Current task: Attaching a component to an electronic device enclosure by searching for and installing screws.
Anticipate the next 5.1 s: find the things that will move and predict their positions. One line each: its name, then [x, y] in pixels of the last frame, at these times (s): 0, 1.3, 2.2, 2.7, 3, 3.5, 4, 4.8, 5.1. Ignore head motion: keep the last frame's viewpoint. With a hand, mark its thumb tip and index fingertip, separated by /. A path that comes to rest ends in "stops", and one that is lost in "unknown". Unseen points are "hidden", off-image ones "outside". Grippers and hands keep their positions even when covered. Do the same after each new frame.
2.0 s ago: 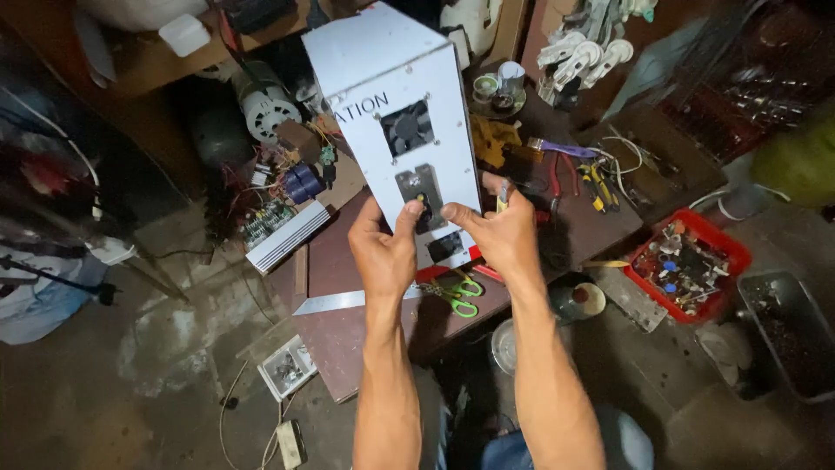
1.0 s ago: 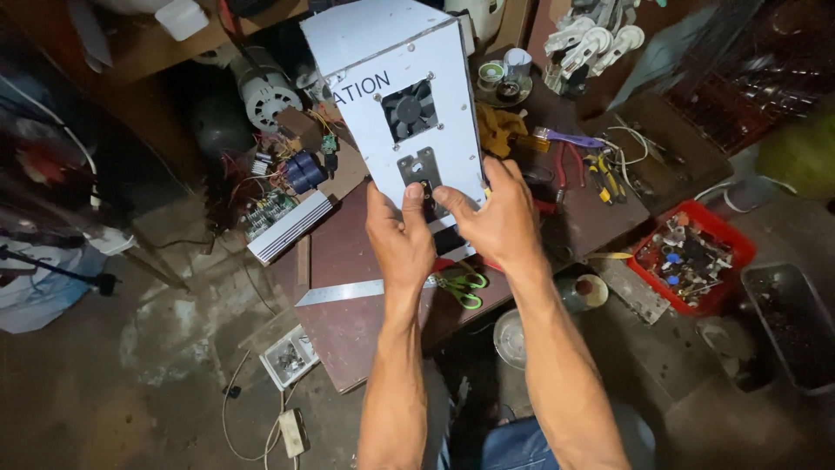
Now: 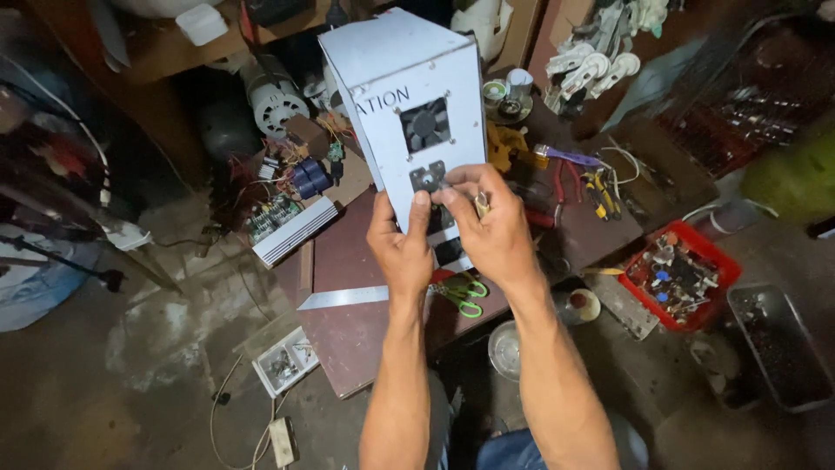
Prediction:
white box enclosure with fan: [410, 131] [416, 148] [410, 140] [408, 141] [407, 140] [403, 140] [403, 142] [407, 148] [411, 150]
yellow utility knife: [481, 204] [509, 208] [485, 206] [491, 208] [486, 212] [510, 236] [499, 241] [513, 248] [504, 259]
left hand: [424, 191]/[420, 194] [436, 217]/[440, 222] [433, 217]/[432, 217] [435, 218]/[434, 226] [418, 220]/[430, 233] [408, 214]/[421, 235] [438, 255]/[425, 244] [424, 260]/[430, 267] [429, 254]/[437, 258]
right hand: [446, 192]/[447, 179] [457, 216]/[493, 203] [437, 209]/[474, 183] [444, 217]/[475, 184] [438, 212]/[481, 185] [460, 248]/[500, 208] [442, 242]/[485, 214] [465, 245]/[493, 225] [448, 259]/[471, 243]

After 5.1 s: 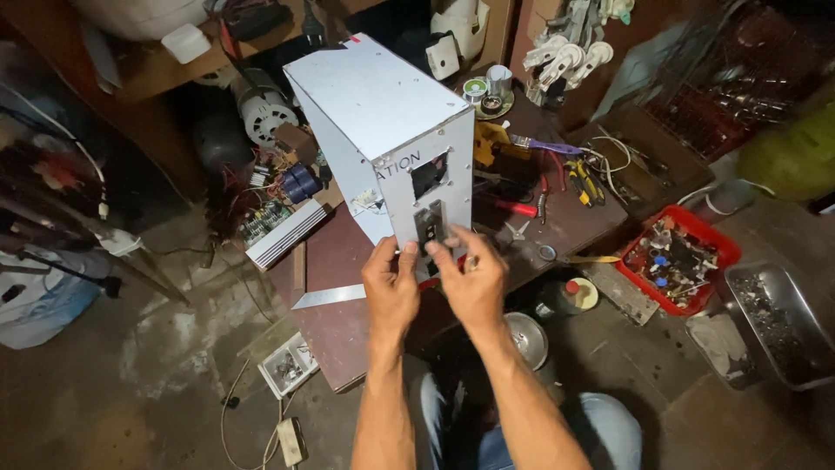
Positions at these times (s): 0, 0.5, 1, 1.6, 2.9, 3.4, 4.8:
white box enclosure with fan: [386, 146] [387, 151] [384, 152] [384, 157] [366, 272] stops
yellow utility knife: [479, 244] [458, 265] [510, 260] [498, 213] [501, 227] stops
left hand: [409, 244]/[417, 248] [398, 244]/[412, 259] [402, 247]/[416, 261] [411, 224]/[418, 230] [355, 314]/[365, 277] outside/[590, 456] unknown
right hand: [426, 247]/[447, 231] [420, 244]/[441, 236] [474, 249]/[478, 245] [498, 226]/[500, 219] [486, 337]/[481, 307] outside/[628, 396] [665, 331]/[677, 327]

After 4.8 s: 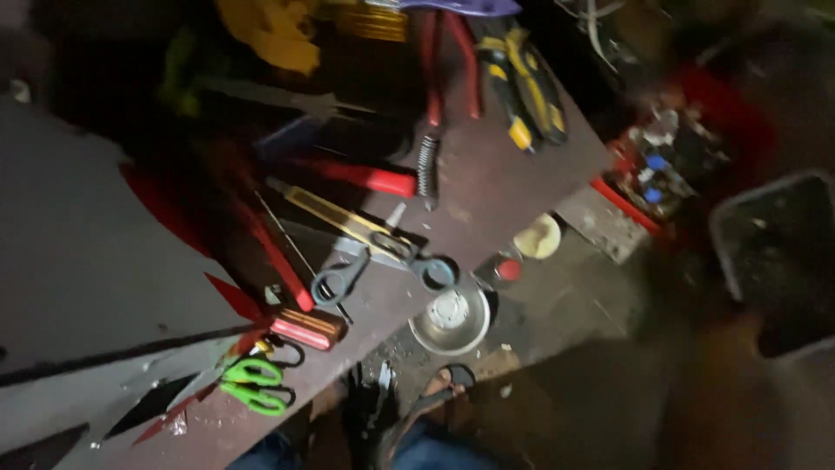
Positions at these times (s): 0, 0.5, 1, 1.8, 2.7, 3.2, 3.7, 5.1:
metal tray of screws: [780, 261] [602, 366] [565, 363] stops
right hand: [650, 279]/[668, 275] [584, 412]/[582, 403] [504, 417]/[509, 410] [548, 362]/[556, 349] [540, 354]/[545, 325] [545, 356]/[547, 347] [557, 346]/[546, 337] [532, 355]/[525, 346]

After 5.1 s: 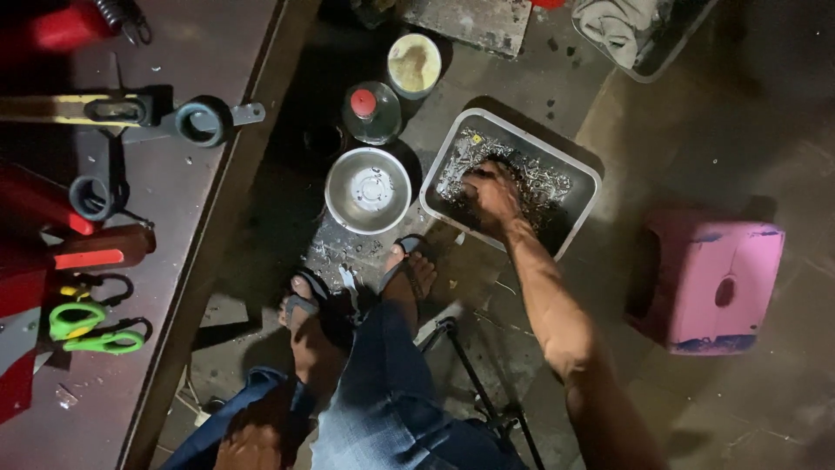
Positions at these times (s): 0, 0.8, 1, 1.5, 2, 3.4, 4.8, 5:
red-handled screwdriver: [97, 252] [97, 252] [97, 252] [97, 252] [97, 252] [97, 252] [85, 247] [78, 271]
left hand: [278, 451]/[272, 426] [285, 452]/[276, 421] [284, 445]/[273, 428] [275, 439]/[268, 409] [292, 352]/[280, 360] outside outside outside
right hand: [473, 190]/[463, 185] [468, 179]/[466, 174] [480, 189]/[476, 185] [519, 216]/[513, 205] [510, 192]/[505, 186] outside [68, 327]/[68, 292] [49, 351]/[67, 303]

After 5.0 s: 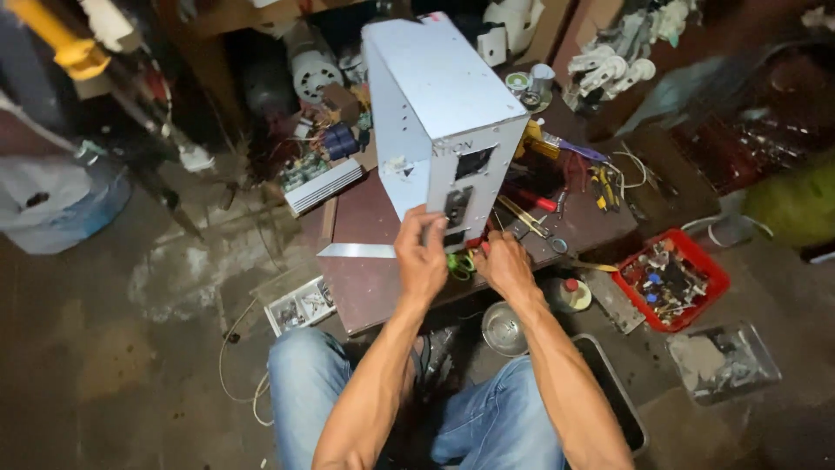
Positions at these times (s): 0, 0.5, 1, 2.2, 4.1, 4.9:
metal tray of screws: [605, 392] [605, 392] [605, 392] [605, 392] [569, 404] [681, 416]
red-handled screwdriver: [475, 244] [513, 287] [459, 331] [441, 273] hidden outside
small screw: hidden hidden [410, 276] [425, 207] hidden hidden
left hand: [438, 219]/[443, 220] [397, 231]/[399, 229] [409, 281]/[415, 281] [425, 220]/[429, 209] [441, 352]/[445, 353] [440, 323]/[442, 323]
right hand: [480, 255]/[489, 249] [513, 282]/[507, 268] [455, 354]/[454, 322] [431, 287]/[436, 257] outside/[563, 452] outside

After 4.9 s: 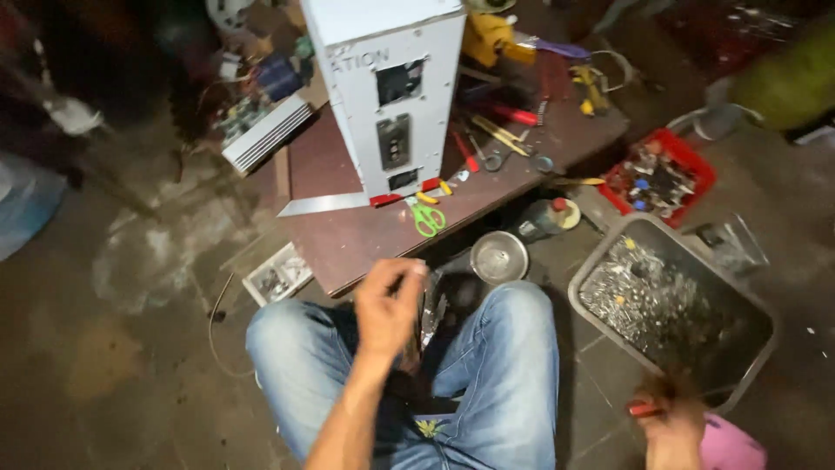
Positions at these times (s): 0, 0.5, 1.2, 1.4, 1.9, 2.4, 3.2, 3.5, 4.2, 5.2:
metal tray of screws: [671, 311] [556, 312] [435, 294] [433, 294] [426, 298] [415, 305] [312, 355] [344, 330] [386, 326] [393, 323]
red-handled screwdriver: [642, 409] [584, 440] [506, 355] [485, 331] [441, 323] [514, 280] [502, 212] [452, 256] [401, 307] [422, 329]
left hand: [420, 269]/[422, 268] [486, 319]/[476, 313] [364, 324]/[366, 295] [368, 320]/[371, 295] [370, 319]/[371, 293] [342, 349]/[348, 325] [240, 422]/[250, 395] [268, 406]/[284, 394] [314, 379]/[322, 346] [318, 375]/[327, 347]
right hand: [662, 366]/[672, 381] [587, 371]/[600, 386] [503, 370]/[518, 391] [468, 344]/[486, 345] [439, 343]/[451, 338] [486, 288]/[486, 284] [470, 208]/[471, 203] [458, 266]/[442, 256] [392, 340]/[410, 323] [430, 346]/[429, 343]

